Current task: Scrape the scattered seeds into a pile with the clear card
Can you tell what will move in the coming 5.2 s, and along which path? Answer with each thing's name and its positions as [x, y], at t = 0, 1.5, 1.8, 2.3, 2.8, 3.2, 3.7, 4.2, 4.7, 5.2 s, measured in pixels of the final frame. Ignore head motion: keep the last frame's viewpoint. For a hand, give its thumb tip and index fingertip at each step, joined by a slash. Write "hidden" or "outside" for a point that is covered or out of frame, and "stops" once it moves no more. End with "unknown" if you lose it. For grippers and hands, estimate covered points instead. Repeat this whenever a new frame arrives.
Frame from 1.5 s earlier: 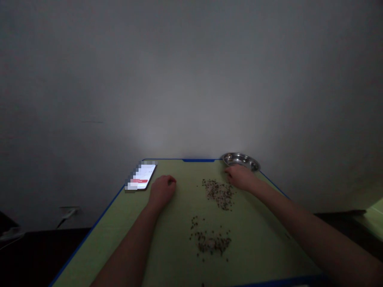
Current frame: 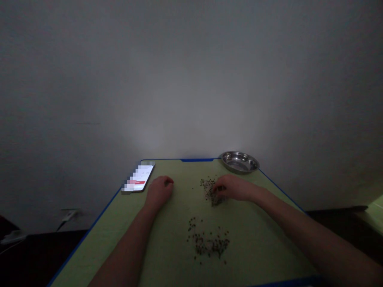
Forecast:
clear plastic protractor card: [218, 198] [219, 216] [220, 215] [221, 203] [228, 216] [226, 228] [222, 249] [213, 278] [215, 256] [224, 223]
right hand: [218, 195]/[213, 195] [216, 213]/[213, 215] [215, 210]/[214, 213] [213, 201]/[213, 205] [221, 209]/[225, 213] [219, 219]/[223, 222] [213, 240]/[217, 242] [208, 272]/[208, 273] [209, 247]/[209, 249] [220, 215]/[225, 219]

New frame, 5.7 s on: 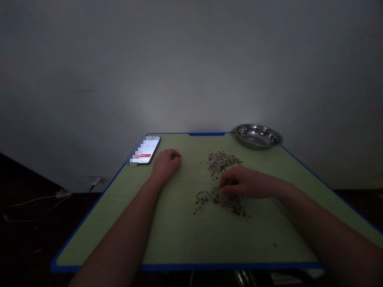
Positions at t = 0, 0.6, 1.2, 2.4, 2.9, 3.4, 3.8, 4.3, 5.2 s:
clear plastic protractor card: [228, 199] [222, 193] [225, 191] [235, 185] [234, 191] [242, 187] [248, 184] [235, 187] [268, 208]
scattered seeds: [223, 186] [223, 186] [223, 185] [223, 181] [223, 180] [223, 179] stops
right hand: [222, 192]/[227, 196] [217, 188]/[221, 191] [219, 184]/[223, 187] [231, 179]/[239, 182] [232, 184]/[239, 185] [239, 180]/[247, 183] [245, 178]/[256, 182] [232, 177]/[242, 182] [260, 197]/[267, 204]

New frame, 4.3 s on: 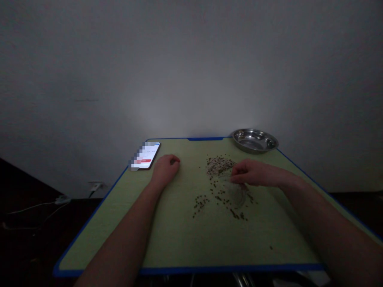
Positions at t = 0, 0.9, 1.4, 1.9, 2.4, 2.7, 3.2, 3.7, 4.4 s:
clear plastic protractor card: [234, 191] [265, 212] [266, 219] [266, 227] [239, 227] [250, 218] [253, 220] [228, 215] [234, 208]
right hand: [231, 181]/[240, 186] [257, 201]/[264, 208] unknown

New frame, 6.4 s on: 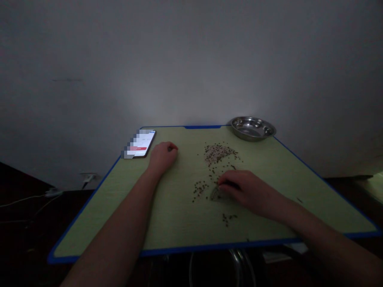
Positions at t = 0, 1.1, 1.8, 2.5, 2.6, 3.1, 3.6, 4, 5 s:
clear plastic protractor card: [227, 195] [253, 199] [253, 208] [239, 203] [241, 197] [240, 210] [233, 197] [227, 204] [234, 210]
right hand: [222, 187]/[220, 193] [248, 192]/[246, 196] [247, 200]/[245, 207] [234, 194]/[232, 198] [237, 191]/[234, 195] [233, 199]/[231, 205] [228, 190]/[226, 195] [223, 196]/[221, 202] [228, 200]/[226, 205]

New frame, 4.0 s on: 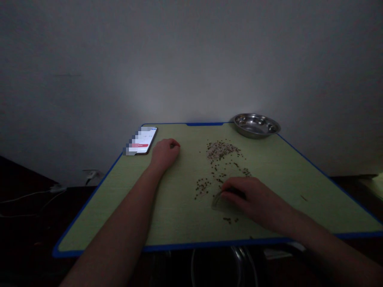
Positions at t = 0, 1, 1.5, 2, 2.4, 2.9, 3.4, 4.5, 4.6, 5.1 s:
clear plastic protractor card: [229, 202] [236, 207] [239, 227] [239, 229] [237, 217] [213, 204] [223, 174] [204, 185] [205, 181] [212, 197]
scattered seeds: [222, 163] [222, 163] [222, 163] [223, 163] [222, 163] [222, 162] [221, 159] [221, 154] [221, 153] [220, 156]
right hand: [224, 193]/[223, 199] [230, 197]/[228, 203] [225, 213]/[227, 219] [225, 217]/[229, 224] [228, 207]/[232, 214] [208, 197]/[210, 199] [218, 166]/[221, 169] [197, 176]/[201, 178] [197, 175]/[201, 177] [208, 188]/[213, 192]

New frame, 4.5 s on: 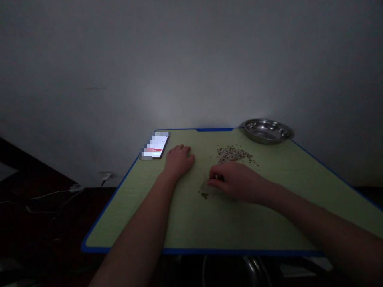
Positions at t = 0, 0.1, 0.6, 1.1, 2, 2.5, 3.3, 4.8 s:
clear plastic protractor card: [217, 190] [217, 186] [225, 202] [225, 192] [224, 201] [223, 201] [224, 189] [218, 190]
right hand: [209, 181]/[213, 182] [210, 180]/[214, 181] [220, 193]/[226, 198] [220, 183]/[223, 188] [218, 191]/[220, 195] [216, 191]/[218, 194] [218, 178]/[221, 182] [213, 179]/[218, 183]

